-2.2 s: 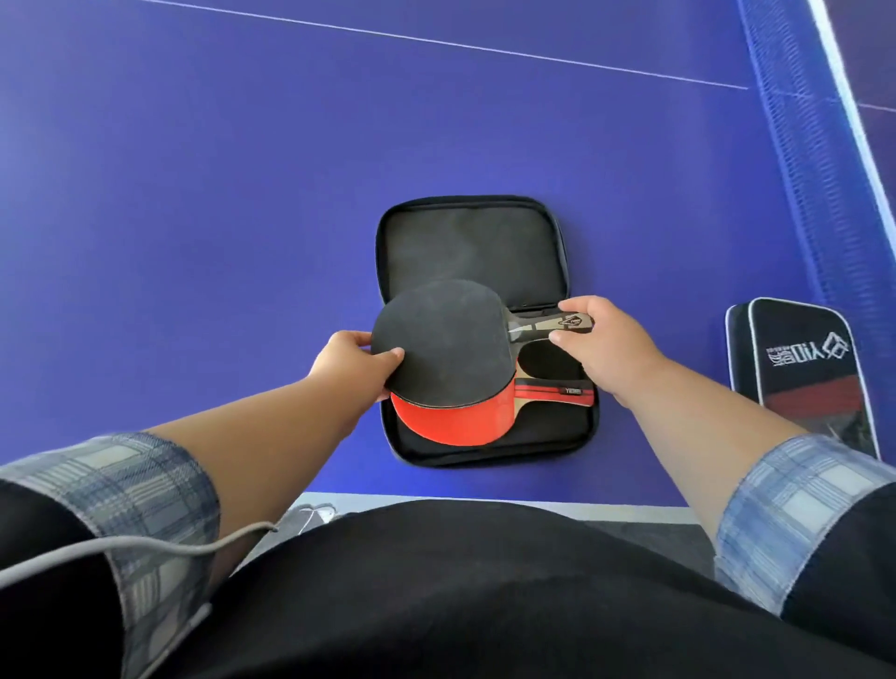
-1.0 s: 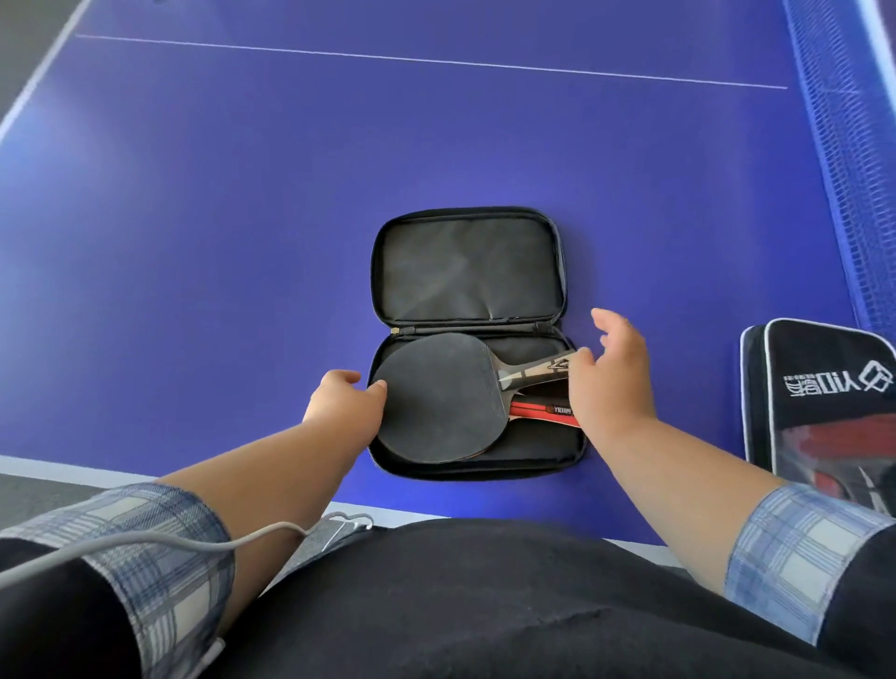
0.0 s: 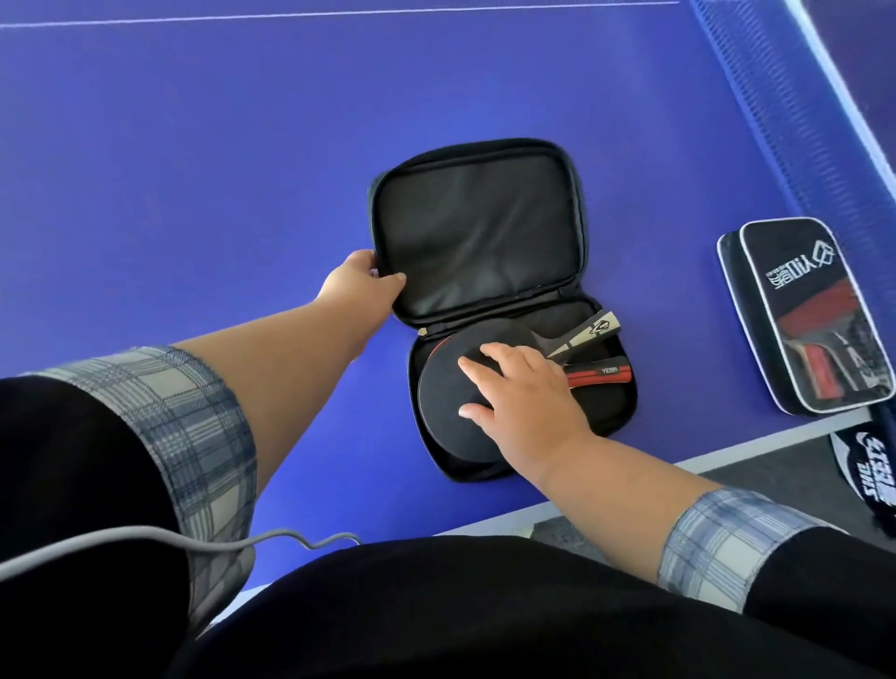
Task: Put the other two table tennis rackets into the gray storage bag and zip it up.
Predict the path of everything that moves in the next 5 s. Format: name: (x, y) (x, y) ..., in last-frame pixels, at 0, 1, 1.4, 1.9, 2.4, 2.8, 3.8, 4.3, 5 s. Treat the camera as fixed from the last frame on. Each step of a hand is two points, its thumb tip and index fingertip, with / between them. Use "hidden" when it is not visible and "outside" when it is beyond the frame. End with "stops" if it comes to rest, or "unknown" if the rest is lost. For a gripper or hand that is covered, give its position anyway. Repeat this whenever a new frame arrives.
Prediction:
gray zippered storage bag: (496, 308) (527, 364) (537, 365) (538, 378) (539, 373) (535, 362) (525, 361) (526, 355) (506, 362)
left hand: (397, 270)/(388, 259) (489, 470)/(503, 404) (427, 399)/(413, 373) (410, 332)/(421, 338) (399, 396)/(395, 398) (437, 476)/(432, 479) (511, 491)/(506, 499) (522, 410)/(526, 383) (541, 387)/(548, 340)
right hand: (469, 412)/(472, 367) (530, 415)/(511, 371) (462, 410)/(463, 342) (463, 409)/(468, 344) (461, 404)/(463, 340) (461, 405)/(462, 338) (513, 485)/(502, 507) (513, 480)/(507, 496) (632, 444)/(639, 466)

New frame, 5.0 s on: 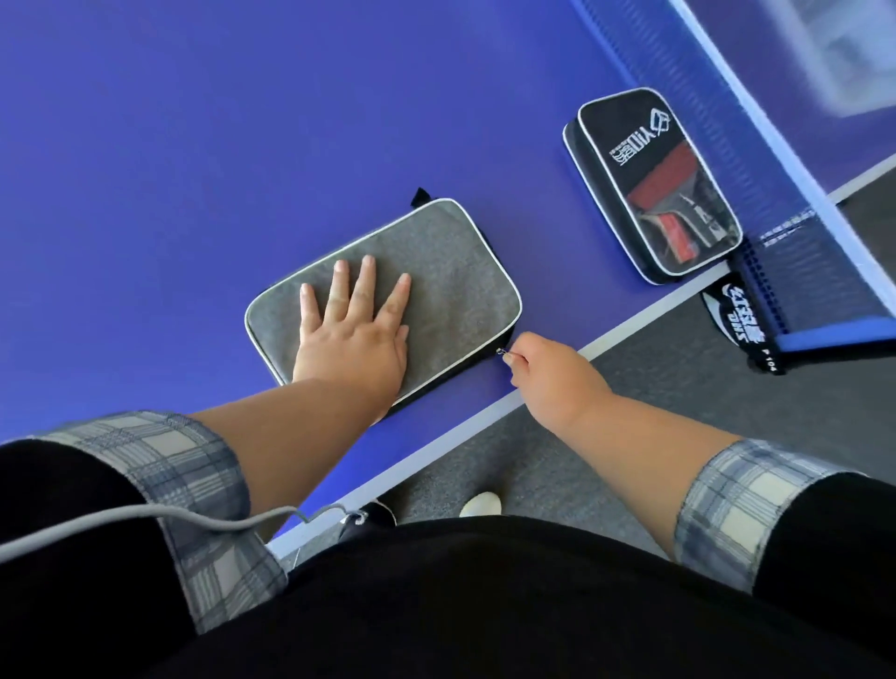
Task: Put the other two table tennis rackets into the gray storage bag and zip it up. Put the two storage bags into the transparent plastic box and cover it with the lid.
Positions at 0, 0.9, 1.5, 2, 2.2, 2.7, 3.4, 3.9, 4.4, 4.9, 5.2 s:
gray zippered storage bag: (385, 308) (395, 305) (392, 307) (384, 308) (378, 317) (385, 329) (662, 224) (676, 187) (665, 187) (720, 156) outside
black racket bag with clear window: (652, 185) (652, 185) (652, 185) (652, 185) (652, 185) (652, 185) (652, 185) (622, 211) (590, 238) (623, 236) (837, 290)
left hand: (400, 320)/(399, 269) (434, 298)/(434, 250) (429, 303)/(437, 253) (435, 296)/(434, 250) (399, 293)/(380, 227) (331, 331)/(295, 332) (624, 143)/(591, 115) (668, 89)/(661, 76) (667, 110)/(614, 121) (721, 61)/(645, 109) outside
right hand: (512, 352)/(524, 371) (527, 291)/(550, 298) (447, 195)/(453, 207) (475, 223)/(472, 242) (474, 273)/(479, 268) (507, 307)/(515, 294) (723, 297)/(724, 279) (713, 228)/(689, 263) (753, 205)/(697, 240) (837, 185)/(778, 204) outside

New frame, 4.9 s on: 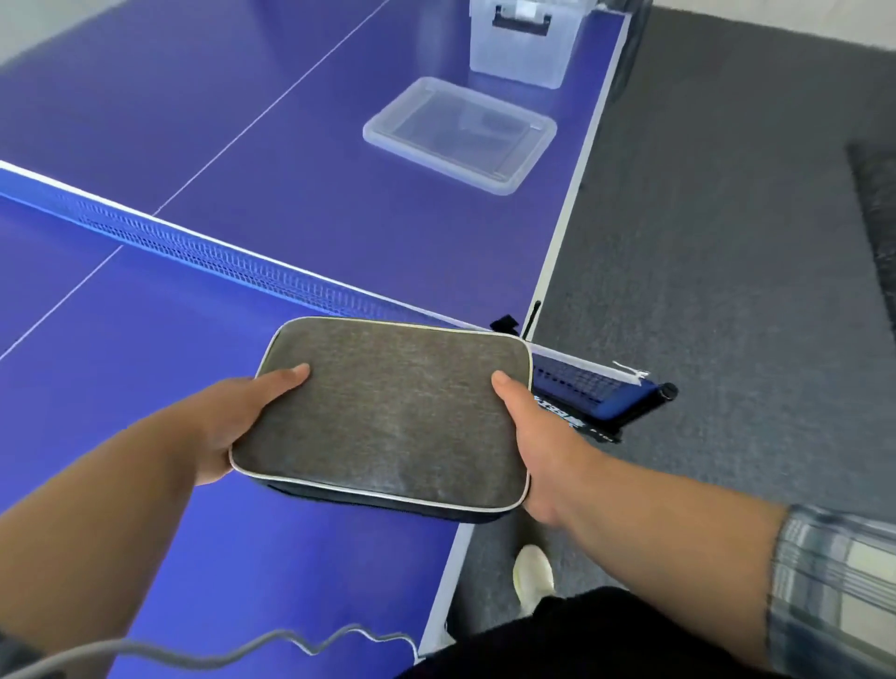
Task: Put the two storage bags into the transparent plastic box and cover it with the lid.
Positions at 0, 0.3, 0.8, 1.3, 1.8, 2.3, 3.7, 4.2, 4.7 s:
gray zippered storage bag: (388, 414) (514, 342) outside outside outside outside outside (544, 14) (543, 14)
black racket bag with clear window: (381, 500) (577, 440) outside outside (851, 59) hidden hidden hidden hidden
left hand: (320, 372)/(314, 403) (409, 276)/(394, 314) outside outside outside outside (524, 17)/(524, 33) (530, 30)/(520, 49) outside
right hand: (485, 377)/(467, 401) (653, 292)/(608, 327) outside outside outside outside outside/(531, 0) outside outside

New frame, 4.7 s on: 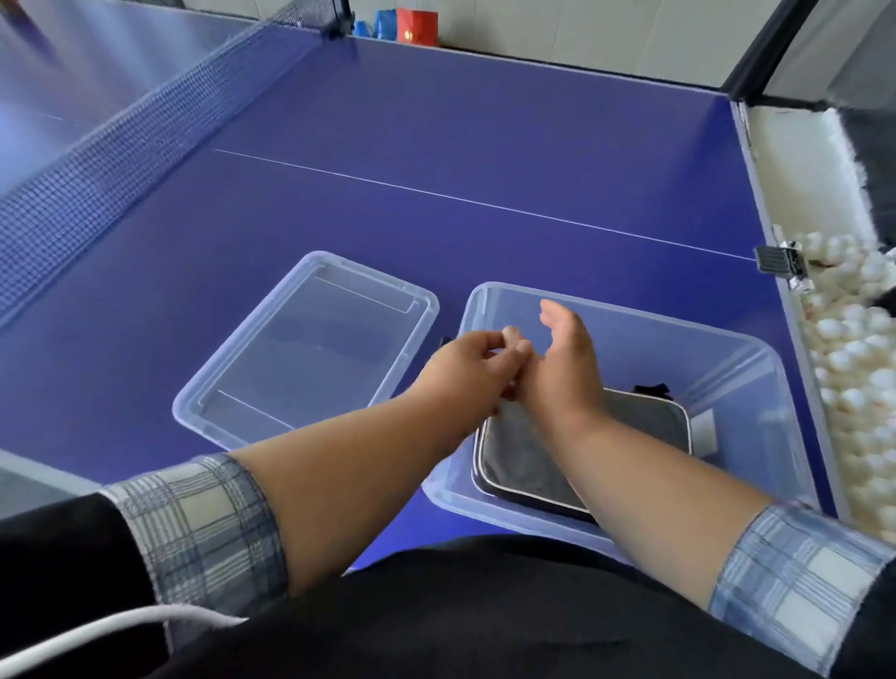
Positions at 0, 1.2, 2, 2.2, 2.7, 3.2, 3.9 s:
transparent plastic lid: (311, 353) (321, 355) (359, 280) (433, 314) (581, 386) (618, 399) (598, 400)
left hand: (523, 339)/(530, 352) (248, 465)/(269, 449) (317, 397)/(347, 372) (397, 432)/(451, 409) (674, 541)/(708, 502) (839, 535)/(834, 498) (837, 522)/(819, 450)
right hand: (506, 326)/(533, 301) (320, 449)/(341, 460) (411, 377)/(416, 368) (506, 423)/(515, 413) (748, 475)/(724, 459) (795, 460)/(794, 426) (791, 394)/(810, 364)

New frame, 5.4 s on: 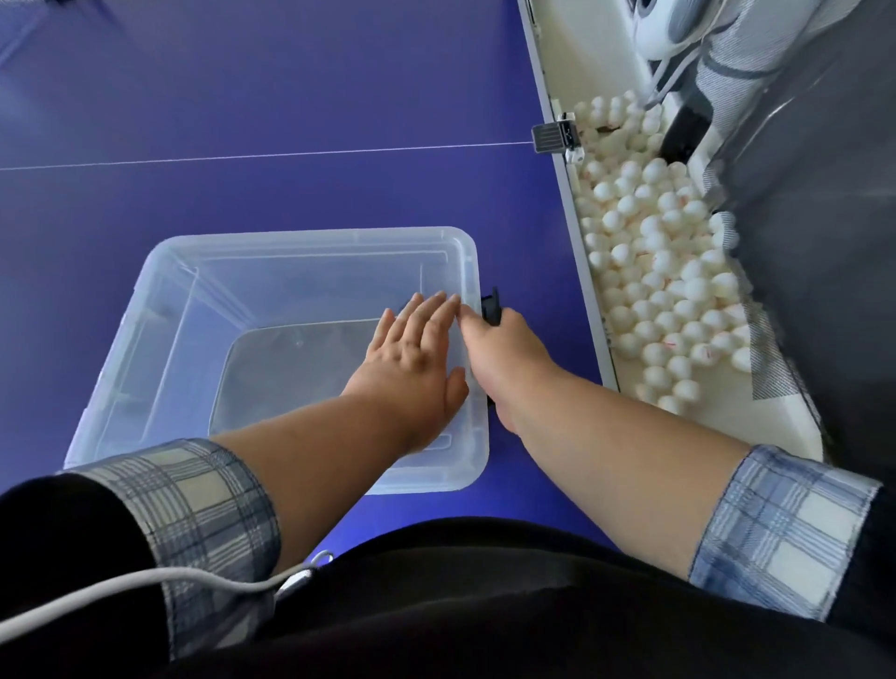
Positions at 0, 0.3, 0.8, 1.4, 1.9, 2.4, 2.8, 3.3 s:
transparent plastic lid: (291, 353) (290, 353) (281, 355) (272, 354) (290, 361) stops
left hand: (459, 362)/(451, 293) (457, 369)/(481, 317) (466, 389)/(471, 312) (446, 375)/(459, 305) (215, 341)/(206, 275) (96, 347)/(138, 363) (103, 308)/(165, 330) (122, 311)/(148, 305)
right hand: (458, 301)/(478, 314) (489, 321)/(506, 305) (440, 319)/(486, 295) (429, 314)/(464, 289) (219, 330)/(264, 290) (143, 346)/(186, 293) stops

